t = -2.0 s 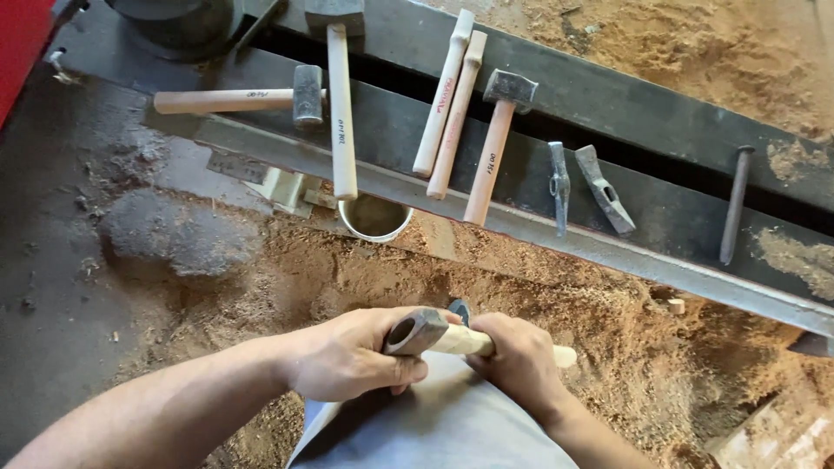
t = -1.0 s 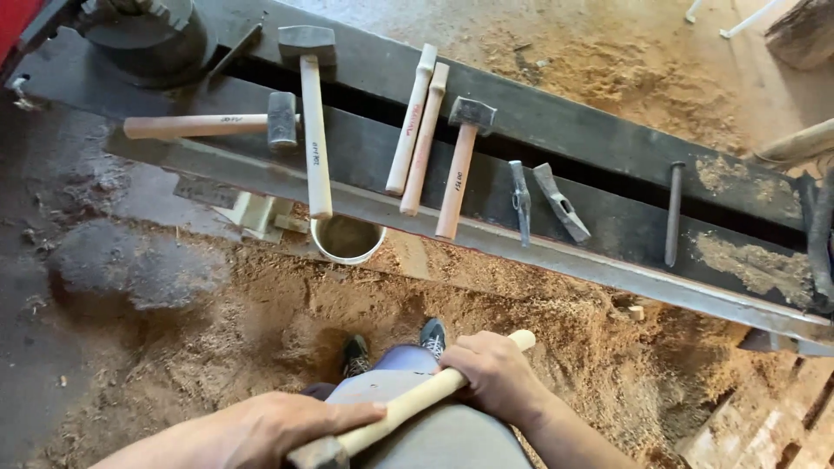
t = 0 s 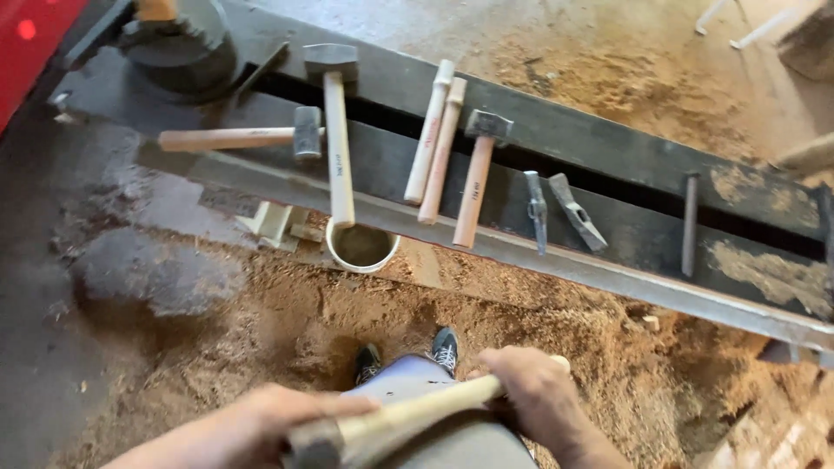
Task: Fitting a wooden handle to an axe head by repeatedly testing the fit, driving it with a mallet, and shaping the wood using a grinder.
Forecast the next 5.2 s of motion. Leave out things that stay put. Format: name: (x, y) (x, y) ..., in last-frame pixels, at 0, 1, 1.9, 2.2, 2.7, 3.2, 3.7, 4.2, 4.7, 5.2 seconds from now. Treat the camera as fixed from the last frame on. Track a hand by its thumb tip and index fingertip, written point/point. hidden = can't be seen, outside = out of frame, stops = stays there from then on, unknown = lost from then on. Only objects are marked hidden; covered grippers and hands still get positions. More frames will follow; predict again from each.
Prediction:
axe with pale wooden handle: (437, 405) outside (831, 188) outside outside outside outside outside outside outside
small steel mallet with reddish wooden handle: (477, 176) (477, 176) (480, 175) (505, 184) (627, 232) (631, 226) (637, 227) (640, 227) (644, 220) (630, 226)
left hand: (362, 422)/(360, 426) (676, 261)/(659, 266) (511, 204)/(487, 181) (534, 211)/(525, 200) (639, 237)/(633, 227) (642, 234)/(638, 222) (643, 234)/(639, 219) (646, 235)/(643, 225) (654, 236)/(650, 226) (636, 235)/(631, 229)
right hand: (480, 383)/(479, 376) outside (831, 174)/(828, 182) outside outside/(829, 181) outside/(833, 183) (833, 185)/(830, 193) outside outside outside

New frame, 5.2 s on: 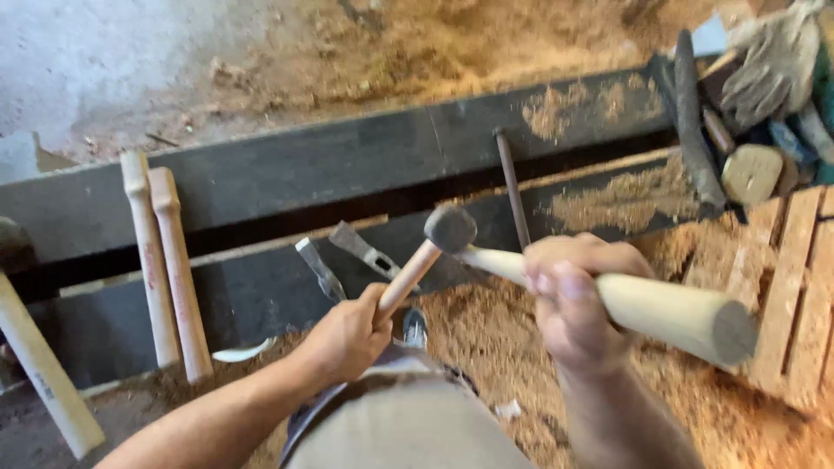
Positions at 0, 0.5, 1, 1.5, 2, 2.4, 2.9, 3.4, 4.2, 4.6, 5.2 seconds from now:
axe with pale wooden handle: (573, 287) (560, 273) (598, 243) (568, 227) (591, 240) (523, 247) (523, 268) (580, 272) (580, 308) (545, 316) (343, 435)
small steel mallet with reddish wooden handle: (412, 275) (405, 278) (386, 300) (354, 327) (281, 349) (247, 380) (235, 357) (249, 329) (264, 323) (238, 345) (238, 345)
left hand: (390, 326)/(390, 311) (379, 325)/(380, 313) (371, 354)/(376, 330) (341, 389)/(347, 360) (284, 411)/(285, 383) (247, 449)/(251, 412) (233, 423)/(230, 382) (250, 384)/(226, 348) (287, 370)/(245, 333) (300, 370)/(276, 319) (155, 392)/(220, 399)
right hand: (555, 267)/(558, 282) (561, 259)/(565, 268) (601, 240)/(624, 211) (629, 232)/(605, 172) (653, 203)/(698, 190) (571, 207)/(591, 218) (574, 242)/(590, 249) (657, 263)/(669, 270) (719, 330)/(714, 337) (736, 355)/(732, 349) unknown

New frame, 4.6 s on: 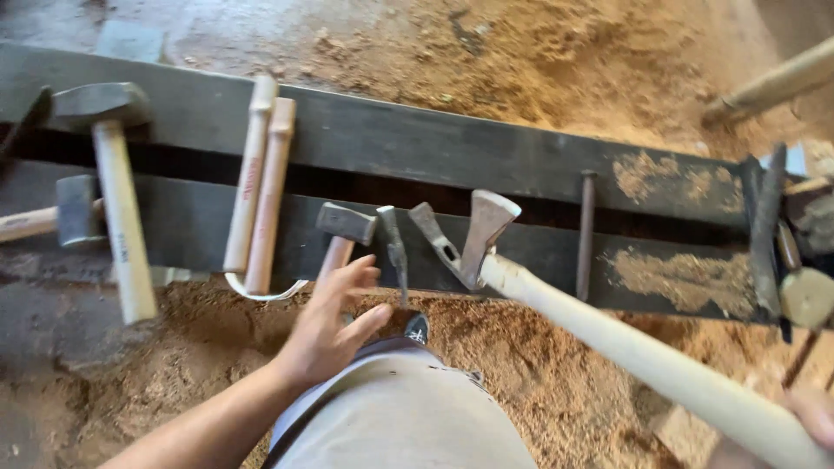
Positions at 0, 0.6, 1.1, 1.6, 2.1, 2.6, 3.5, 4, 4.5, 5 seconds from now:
axe with pale wooden handle: (625, 345) (484, 362) (423, 392) (425, 405) (421, 358) (470, 388) (472, 405) (438, 385) (421, 380) (390, 371)
left hand: (385, 313)/(372, 262) (313, 272)/(355, 301) (324, 360)/(340, 377) (306, 384)/(340, 375) (281, 306)/(418, 303) (365, 333)/(476, 324) outside/(497, 427) (400, 404)/(428, 370) (359, 363)/(357, 365) (319, 363)/(309, 371)

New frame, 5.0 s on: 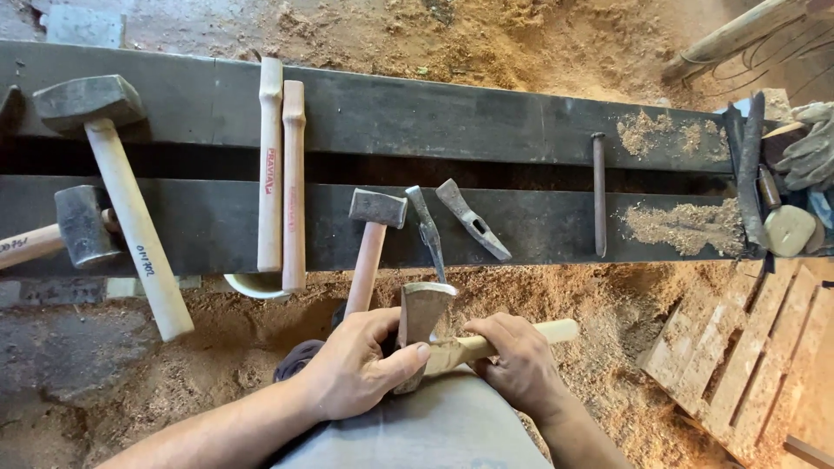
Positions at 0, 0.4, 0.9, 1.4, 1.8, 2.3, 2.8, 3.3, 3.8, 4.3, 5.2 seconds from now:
axe with pale wooden handle: (476, 345) (477, 334) (531, 290) (578, 307) (687, 277) (766, 269) (745, 201) (742, 199) (758, 202) outside outside
small steel mallet with reddish wooden handle: (367, 263) (367, 263) (367, 263) (367, 263) (367, 263) (367, 263) (367, 263) (367, 263) (369, 260) (465, 272) (513, 266)
left hand: (427, 346)/(414, 356) (484, 361)/(456, 347) (577, 308)/(541, 298) (571, 272)/(556, 279) (572, 251)/(569, 256) (580, 250)/(583, 262) (544, 277)/(532, 269) (466, 284)/(450, 257) (425, 285)/(392, 279) (511, 307)/(499, 285) (551, 292)/(540, 288)
right hand: (466, 354)/(467, 328) (469, 327)/(478, 334) (513, 311)/(511, 284) (561, 324)/(563, 314) (706, 301)/(710, 294) outside (713, 196)/(731, 193) (723, 203)/(736, 176) (748, 227)/(746, 194) outside outside

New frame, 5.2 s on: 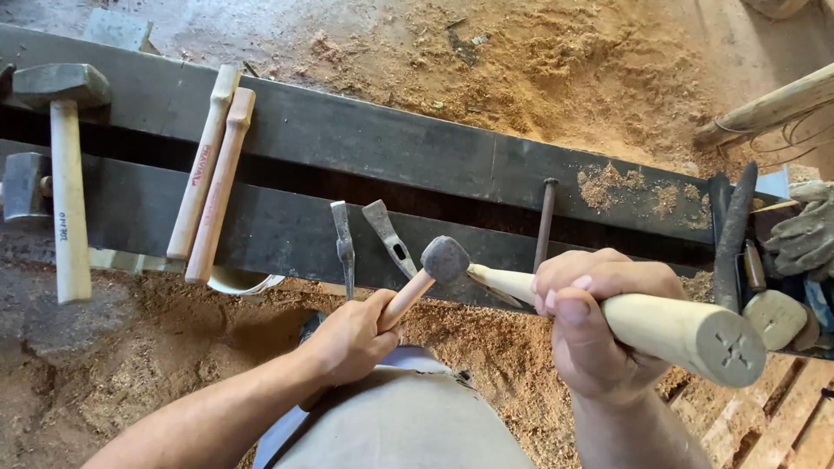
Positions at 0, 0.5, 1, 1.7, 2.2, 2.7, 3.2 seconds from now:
axe with pale wooden handle: (573, 300) (593, 293) (634, 298) (619, 301) (648, 268) (665, 277) (605, 314)
small steel mallet with reddish wooden handle: (407, 297) (401, 296) (403, 303) (416, 298) (399, 289) (391, 331) (409, 333)
left hand: (398, 326)/(394, 320) (386, 335)/(386, 326) (389, 326)/(393, 318) (415, 322)/(404, 320) (384, 334)/(383, 328) (381, 380)/(367, 372) (413, 370)/(401, 363)
right hand: (567, 295)/(586, 290) (597, 282)/(615, 289) (658, 284)/(681, 294) (641, 302)/(657, 304) (759, 299)/(782, 252) (726, 334)/(675, 225) (554, 353)/(612, 280)

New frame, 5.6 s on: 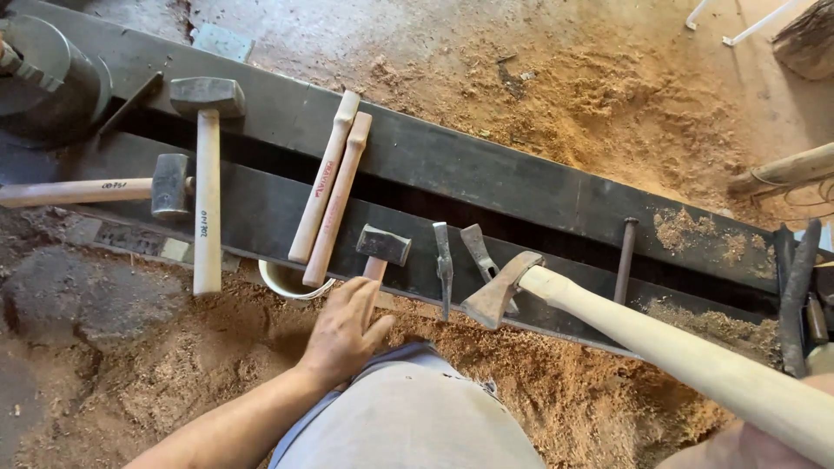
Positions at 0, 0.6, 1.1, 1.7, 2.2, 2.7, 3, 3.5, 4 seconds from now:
axe with pale wooden handle: hidden (554, 347) (506, 352) (419, 381) (428, 444) (445, 440) (445, 402) (459, 384) (458, 373)
left hand: (393, 317)/(380, 284) (371, 340)/(403, 324) (369, 372)/(382, 373) (330, 407)/(319, 403) (340, 464)/(303, 444) (339, 466)/(308, 445) (373, 413)/(359, 398) (419, 400)/(447, 362) (419, 363)/(430, 348)

